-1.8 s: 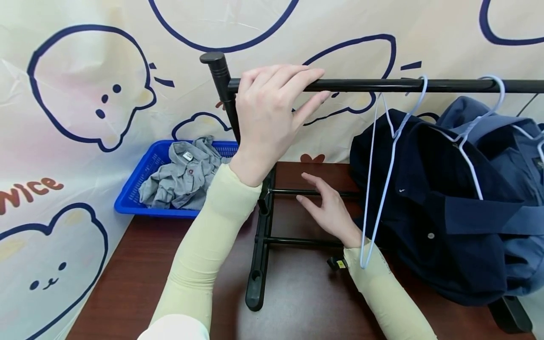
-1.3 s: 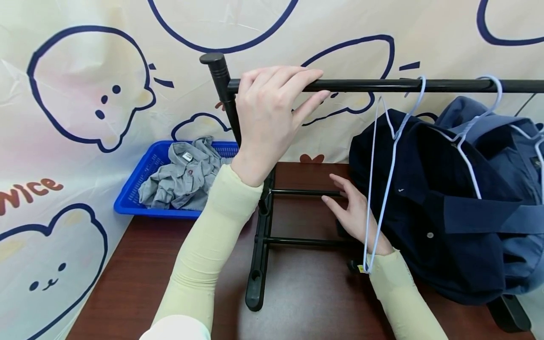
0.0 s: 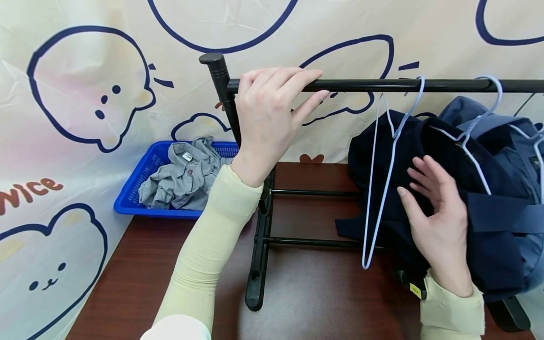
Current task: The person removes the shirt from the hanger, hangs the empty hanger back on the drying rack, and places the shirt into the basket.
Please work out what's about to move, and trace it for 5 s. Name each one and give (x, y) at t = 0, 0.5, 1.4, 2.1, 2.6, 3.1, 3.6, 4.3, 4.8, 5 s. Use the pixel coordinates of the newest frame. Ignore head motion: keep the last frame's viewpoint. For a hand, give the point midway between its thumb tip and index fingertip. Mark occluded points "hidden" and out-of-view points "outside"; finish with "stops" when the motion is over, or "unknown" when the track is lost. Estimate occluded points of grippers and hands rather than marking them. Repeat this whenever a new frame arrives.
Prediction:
navy button-up shirt: (406, 194) (406, 194) (413, 198) (403, 193) (401, 190) (401, 188) (408, 180) (412, 194) (405, 197) (397, 201)
light blue wire hanger: (464, 147) (464, 147) (454, 145) (448, 144) (447, 144) (450, 141) (473, 133) (474, 148) (464, 158) (449, 163)
right hand: (408, 176) (478, 183) (473, 178) (439, 185) (438, 184) (443, 181) (463, 175) (466, 191) (458, 202) (446, 204)

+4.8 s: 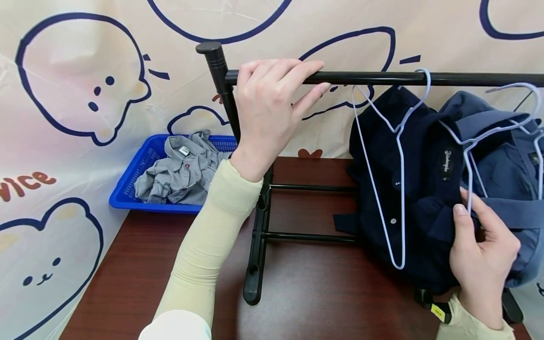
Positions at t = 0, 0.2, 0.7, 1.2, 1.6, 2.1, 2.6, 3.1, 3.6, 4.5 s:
navy button-up shirt: (406, 194) (397, 198) (379, 215) (369, 215) (358, 212) (338, 216) (337, 222) (340, 227) (346, 239) (318, 241)
light blue wire hanger: (466, 154) (450, 159) (397, 179) (382, 181) (373, 181) (343, 185) (342, 188) (350, 197) (351, 216) (326, 213)
left hand: (321, 71) (321, 71) (321, 71) (321, 70) (322, 71) (318, 80) (309, 156) (305, 191) (310, 205) (264, 220)
right hand: (457, 198) (445, 201) (402, 209) (387, 201) (374, 201) (353, 204) (351, 208) (362, 221) (371, 236) (343, 233)

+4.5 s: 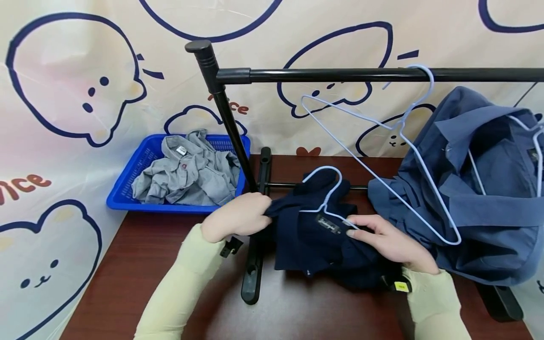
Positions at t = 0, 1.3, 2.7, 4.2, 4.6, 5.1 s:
navy button-up shirt: (316, 240) (307, 243) (304, 241) (308, 244) (303, 241) (302, 240)
light blue wire hanger: (324, 212) (301, 197) (288, 195) (291, 198) stops
left hand: (262, 220) (268, 199) (271, 194) (269, 191) (259, 188) (256, 188)
right hand: (342, 232) (322, 208) (342, 220) (340, 219) (351, 220) (349, 222)

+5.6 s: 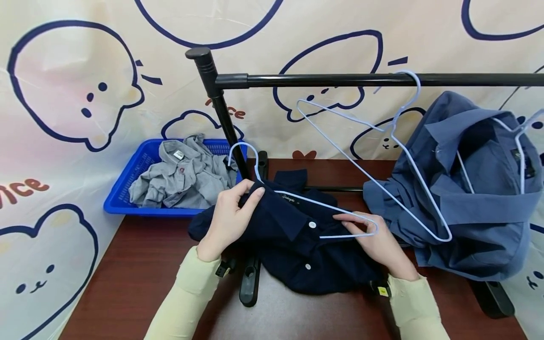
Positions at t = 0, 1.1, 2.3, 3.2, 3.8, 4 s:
navy button-up shirt: (296, 240) (285, 242) (289, 245) stops
light blue wire hanger: (289, 201) (294, 207) (293, 208) (307, 208) (327, 206) (328, 206)
left hand: (257, 193) (272, 198) (270, 200) (274, 202) (270, 206) (271, 206)
right hand: (334, 220) (305, 219) (333, 220) (355, 217) (370, 216) (365, 214)

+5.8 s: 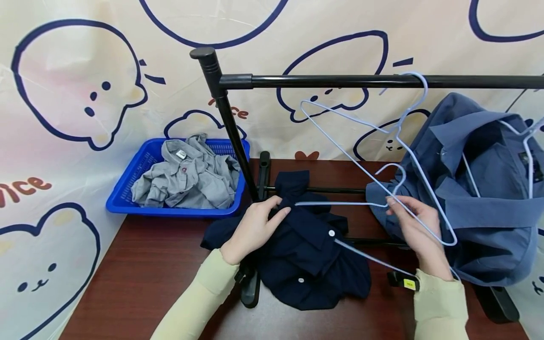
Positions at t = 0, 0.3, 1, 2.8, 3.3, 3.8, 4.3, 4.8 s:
light blue wire hanger: (378, 222) (393, 209) (399, 197) (440, 153) (441, 144) (438, 146) (435, 151) (451, 150)
left hand: (284, 210) (284, 204) (284, 142) (306, 77) unknown
right hand: (383, 199) (407, 195) (409, 189) (465, 129) (463, 119) (459, 122) (463, 122) (478, 120)

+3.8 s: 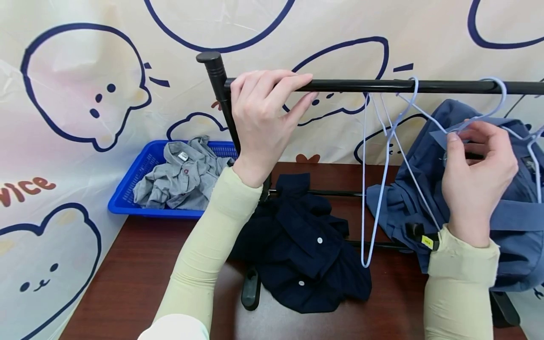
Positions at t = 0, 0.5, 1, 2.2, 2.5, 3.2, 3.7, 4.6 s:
light blue wire hanger: (438, 149) (435, 155) (451, 154) (466, 168) (450, 172) stops
right hand: (459, 126) (462, 126) (477, 125) (448, 135) (414, 151) (353, 201) (321, 240) (321, 231)

